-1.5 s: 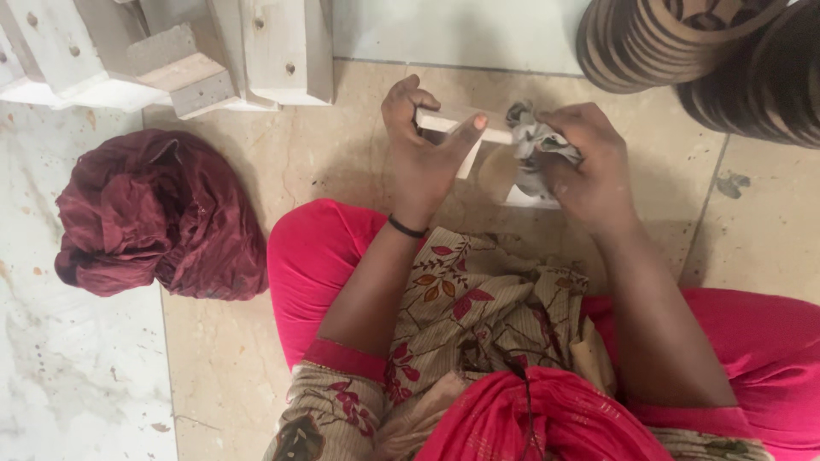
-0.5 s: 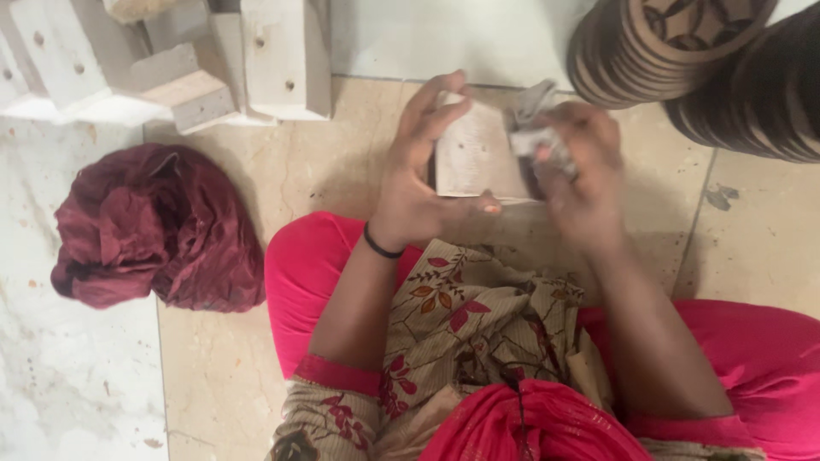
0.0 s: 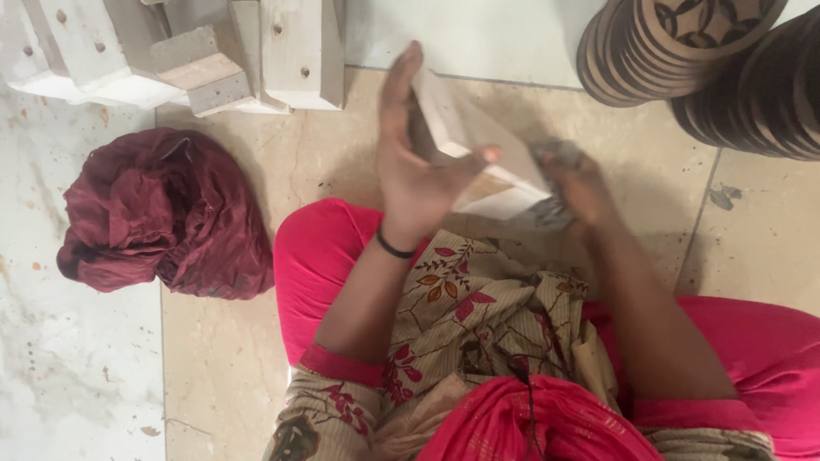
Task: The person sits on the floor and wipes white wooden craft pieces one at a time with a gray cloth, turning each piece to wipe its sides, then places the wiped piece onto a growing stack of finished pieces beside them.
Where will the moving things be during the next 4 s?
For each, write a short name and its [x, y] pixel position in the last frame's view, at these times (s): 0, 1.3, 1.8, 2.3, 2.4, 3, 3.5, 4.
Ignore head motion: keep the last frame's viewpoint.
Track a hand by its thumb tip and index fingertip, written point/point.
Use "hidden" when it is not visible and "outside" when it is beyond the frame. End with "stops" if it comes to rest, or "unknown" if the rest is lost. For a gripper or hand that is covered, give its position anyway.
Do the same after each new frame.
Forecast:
gray cloth: [553, 179] [533, 136] [529, 143] [520, 147] [524, 145] [568, 116] [625, 96] [538, 123]
white wooden craft piece: [479, 147] [282, 20] outside [257, 26] stops
white wooden craft piece: hidden hidden hidden hidden hidden outside [481, 144] [506, 121]
left hand: [498, 155]/[429, 66] [343, 44]/outside outside unknown
right hand: [547, 150]/[542, 144] [538, 122]/[535, 117] [530, 133]/[525, 125] [526, 139]/[520, 133] [522, 140]/[516, 133] [576, 115]/[580, 77] [614, 123]/[647, 86] [521, 167]/[562, 85]

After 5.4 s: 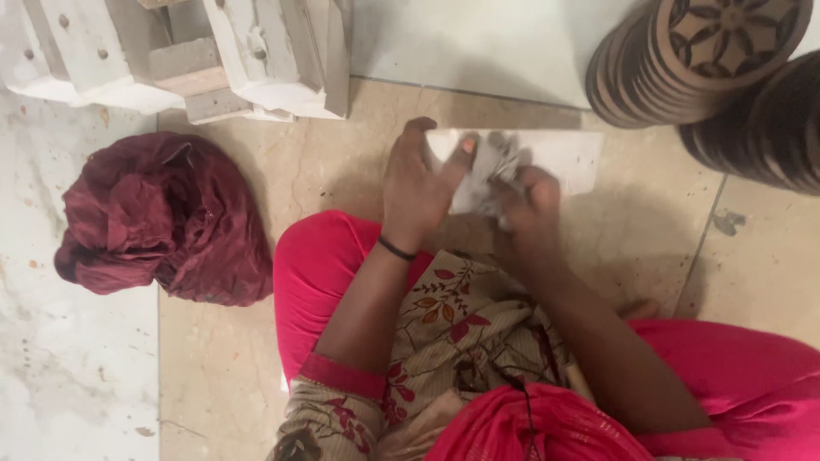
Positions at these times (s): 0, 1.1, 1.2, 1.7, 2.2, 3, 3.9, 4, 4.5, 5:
gray cloth: [491, 173] [530, 147] [496, 181] [547, 141] [579, 147] [518, 153] [543, 178] [541, 194] [648, 186] [587, 165]
white wooden craft piece: [515, 164] [512, 164] [520, 161] [509, 149] [517, 154] [534, 157] [531, 169] [531, 168] [563, 178] [546, 167]
left hand: [468, 143]/[429, 125] [481, 139]/[446, 125] [489, 145]/[451, 125] [475, 123]/[444, 120] [477, 125]/[445, 127] [492, 199]/[478, 122] [543, 209]/[509, 118] [548, 213]/[509, 115] [584, 243]/[556, 142] [549, 218]/[527, 119]
right hand: [496, 199]/[491, 165] [532, 165]/[523, 144] [497, 184]/[493, 165] [541, 155]/[537, 142] [581, 137]/[577, 123] [501, 174]/[489, 165] [558, 205]/[550, 189] [574, 240]/[561, 221] [577, 229]/[556, 213] [630, 210]/[627, 186]

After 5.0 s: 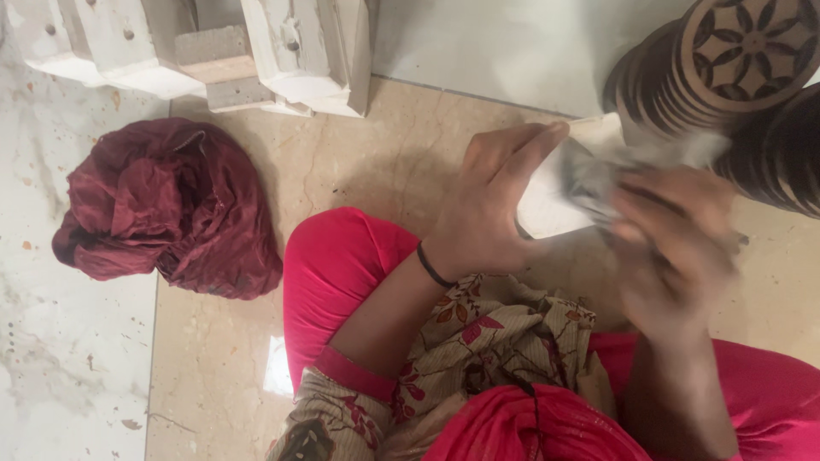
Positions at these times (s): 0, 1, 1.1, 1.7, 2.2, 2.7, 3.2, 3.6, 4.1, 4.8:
gray cloth: [609, 177] [545, 188] [537, 185] [530, 193] [526, 193] [527, 201] [608, 163] [591, 166] [570, 194] [583, 185]
white wooden craft piece: [566, 177] [546, 155] [542, 153] [545, 149] [535, 153] [555, 162] [543, 177] [532, 167] [506, 164] [511, 166]
left hand: [566, 228]/[552, 128] [532, 218]/[523, 123] [535, 215]/[525, 127] [518, 219]/[528, 143] [495, 215]/[515, 150] [521, 234]/[520, 152] [519, 227]/[501, 124] [518, 206]/[479, 108] [483, 151]/[451, 123] [483, 144]/[454, 129]
right hand: [648, 224]/[649, 199] [522, 199]/[539, 172] [516, 201]/[538, 173] [511, 222]/[524, 194] [522, 203]/[519, 190] [539, 210]/[541, 199] [601, 180]/[601, 164] [601, 164]/[602, 152] [558, 195]/[557, 178] [592, 185]/[584, 173]

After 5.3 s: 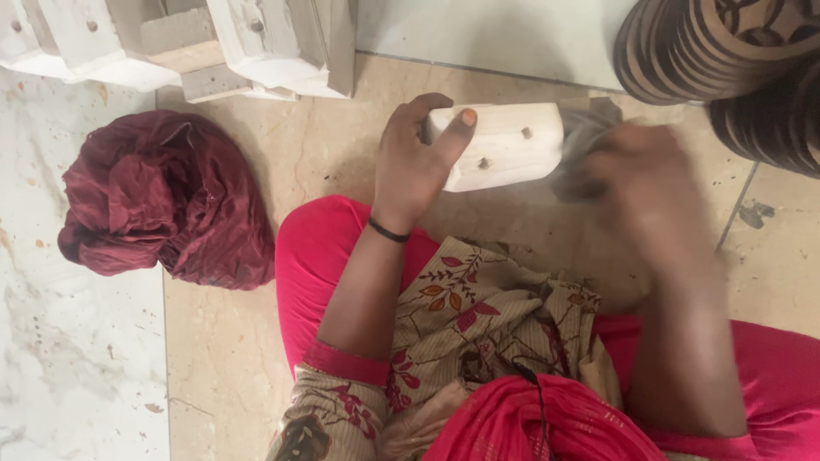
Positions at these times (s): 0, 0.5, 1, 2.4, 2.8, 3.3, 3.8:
gray cloth: [583, 154] [607, 198] [610, 171] [615, 169] [598, 128] [590, 151] [604, 109]
white wooden craft piece: [507, 145] [508, 145] [507, 141] [550, 143] [537, 152] [542, 155] [552, 156]
left hand: [469, 118]/[446, 102] [467, 116]/[445, 94] [478, 140]/[452, 90] [492, 174]/[524, 109] [492, 174]/[527, 110] [493, 177]/[522, 119] [508, 181]/[541, 117]
right hand: [590, 178]/[578, 173] [640, 199]/[609, 171] [627, 185]/[613, 155] [547, 131]/[540, 131] [608, 130]/[613, 103] [638, 160]/[624, 128] [603, 141]/[608, 119]

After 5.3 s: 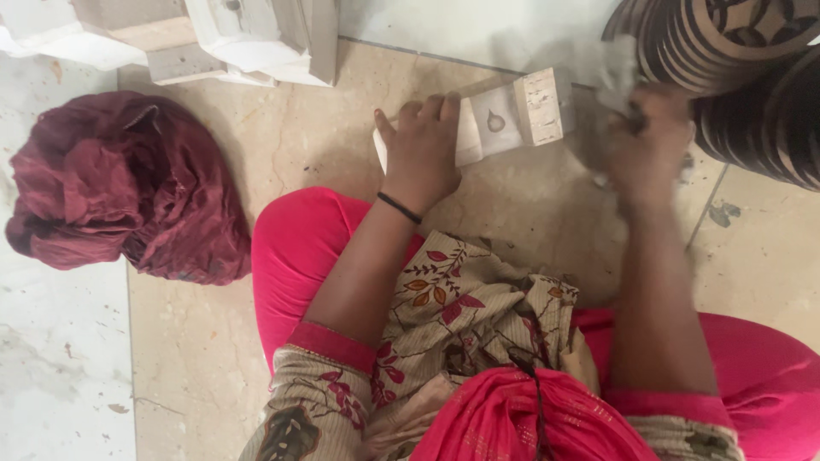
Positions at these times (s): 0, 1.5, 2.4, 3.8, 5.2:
gray cloth: [607, 102] [617, 113] [525, 143] [593, 142] [606, 136]
white wooden craft piece: [477, 124] [459, 156] [461, 170] outside outside
left hand: [445, 161]/[451, 97] [406, 139]/[391, 122] [399, 116]/[420, 151] [119, 193]/outside [138, 10]/outside
right hand: [612, 114]/[620, 84] [600, 149]/[625, 113] [515, 158]/[495, 113] [543, 138]/[588, 95] [564, 147]/[632, 101]

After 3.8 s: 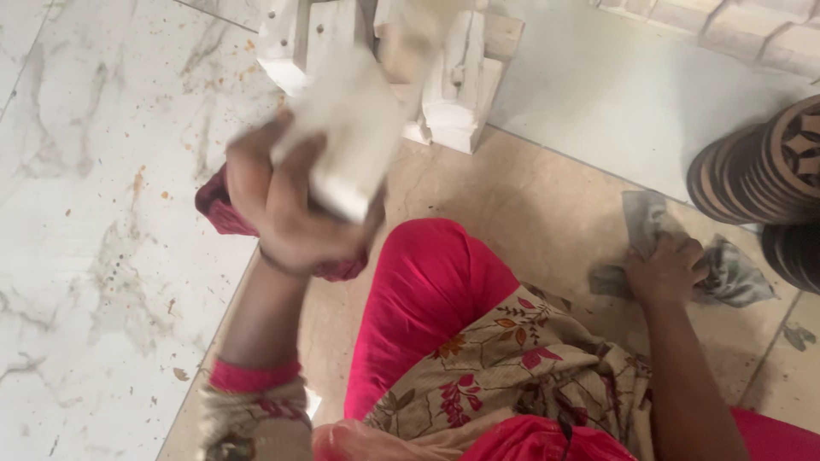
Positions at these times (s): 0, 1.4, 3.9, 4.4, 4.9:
gray cloth: [666, 254] [677, 253] [599, 263] [674, 259] [640, 258]
white wooden craft piece: [359, 115] [317, 16] [330, 19] stops
white wooden craft piece: hidden hidden outside [572, 206] [580, 185]
left hand: [370, 172]/[322, 134] [369, 85]/[344, 23] outside [563, 210]/[545, 167] [562, 223]/[521, 133]
right hand: [622, 241]/[665, 216] [639, 254]/[703, 231] [604, 267]/[629, 234] [692, 260]/[709, 220] [582, 288]/[608, 249]

